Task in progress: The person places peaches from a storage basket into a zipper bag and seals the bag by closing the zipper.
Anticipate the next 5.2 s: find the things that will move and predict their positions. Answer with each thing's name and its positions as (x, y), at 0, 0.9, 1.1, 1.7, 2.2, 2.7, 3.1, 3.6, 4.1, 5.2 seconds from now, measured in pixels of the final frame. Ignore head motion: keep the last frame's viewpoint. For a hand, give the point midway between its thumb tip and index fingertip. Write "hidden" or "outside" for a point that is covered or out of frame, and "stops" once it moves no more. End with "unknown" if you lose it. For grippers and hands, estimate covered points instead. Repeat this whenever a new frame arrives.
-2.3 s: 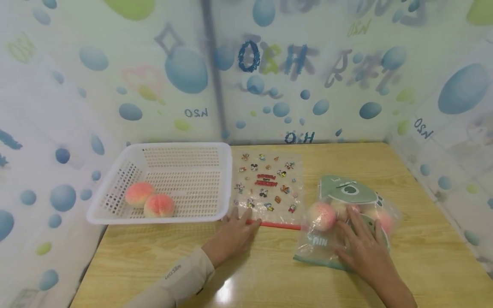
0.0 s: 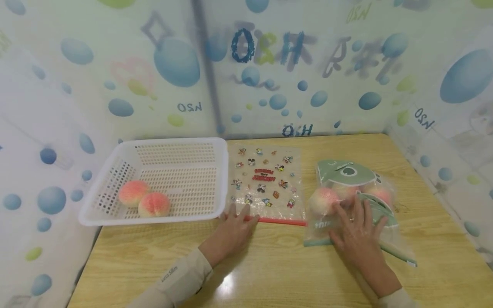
green-printed zipper bag of peaches: (356, 210) (356, 197) (356, 197) (357, 195) (357, 193) (356, 189) (354, 186) (354, 181) (354, 178) (363, 180)
right hand: (328, 217) (332, 208) (332, 207) (332, 205) (332, 203) (331, 200) (332, 198) (333, 195) (337, 191) (318, 212)

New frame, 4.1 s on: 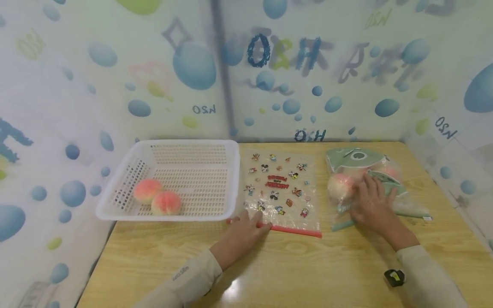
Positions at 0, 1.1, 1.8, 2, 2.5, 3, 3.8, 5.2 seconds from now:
cartoon-printed bag with red zipper: (278, 189) (277, 189) (281, 194) (288, 197) (294, 195) (292, 188) (296, 186) (284, 191)
left hand: (260, 228) (258, 225) (264, 223) (266, 217) (264, 207) (274, 204) (260, 189) (211, 190)
right hand: (350, 199) (329, 219) (305, 229) (304, 226) (321, 224) (327, 218) (326, 211) (306, 215)

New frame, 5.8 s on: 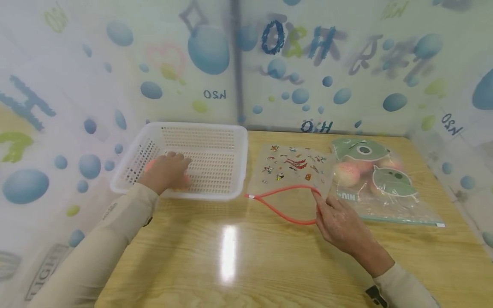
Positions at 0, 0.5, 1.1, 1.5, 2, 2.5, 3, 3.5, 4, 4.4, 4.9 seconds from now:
pink and yellow peach: (179, 181) (179, 182) (190, 178) (199, 171) (216, 169) (230, 177) (252, 194) (282, 211) (290, 213) (302, 183) (307, 163)
left hand: (183, 174) (175, 182) (190, 178) (199, 173) (213, 172) (226, 178) (246, 197) (278, 216) (287, 216) (269, 193) (235, 180)

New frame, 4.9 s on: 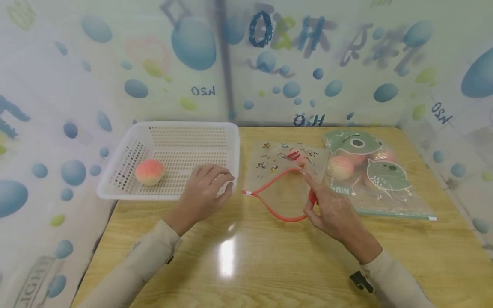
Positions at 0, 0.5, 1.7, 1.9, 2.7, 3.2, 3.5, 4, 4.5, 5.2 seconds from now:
pink and yellow peach: (149, 172) (149, 172) (153, 170) (154, 171) (173, 172) (190, 169) (195, 169) (210, 175) (220, 180) (244, 193)
left hand: (226, 181) (193, 172) (152, 170) (154, 172) (175, 172) (190, 172) (196, 172) (210, 178) (218, 183) (240, 196)

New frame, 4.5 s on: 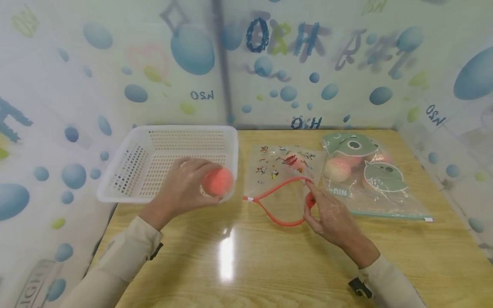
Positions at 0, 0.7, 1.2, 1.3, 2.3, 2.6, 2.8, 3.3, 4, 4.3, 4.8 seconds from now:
pink and yellow peach: (218, 181) (242, 194) (257, 207) (262, 211) (287, 181) (286, 187) (285, 187) (285, 187) (288, 173) (285, 169) (274, 167)
left hand: (217, 185) (238, 197) (255, 211) (259, 216) (259, 206) (251, 202) (248, 201) (242, 198) (233, 179) (228, 176) (223, 171)
right hand: (303, 196) (299, 197) (294, 198) (294, 198) (300, 197) (300, 195) (301, 195) (306, 191) (326, 181) (330, 180) (340, 179)

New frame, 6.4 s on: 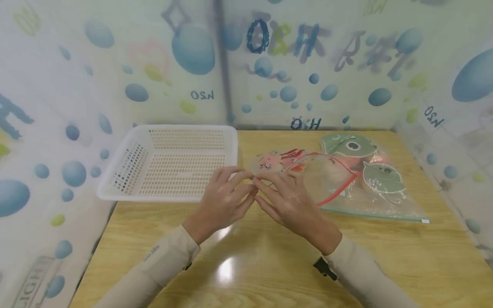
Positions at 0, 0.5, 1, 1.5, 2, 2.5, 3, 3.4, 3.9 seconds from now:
left hand: (250, 188) (248, 188) (247, 189) (242, 190) (241, 192) (239, 192) stops
right hand: (252, 190) (252, 187) (256, 185) (263, 184) (271, 183) (278, 184) (281, 186) (283, 185) (286, 185)

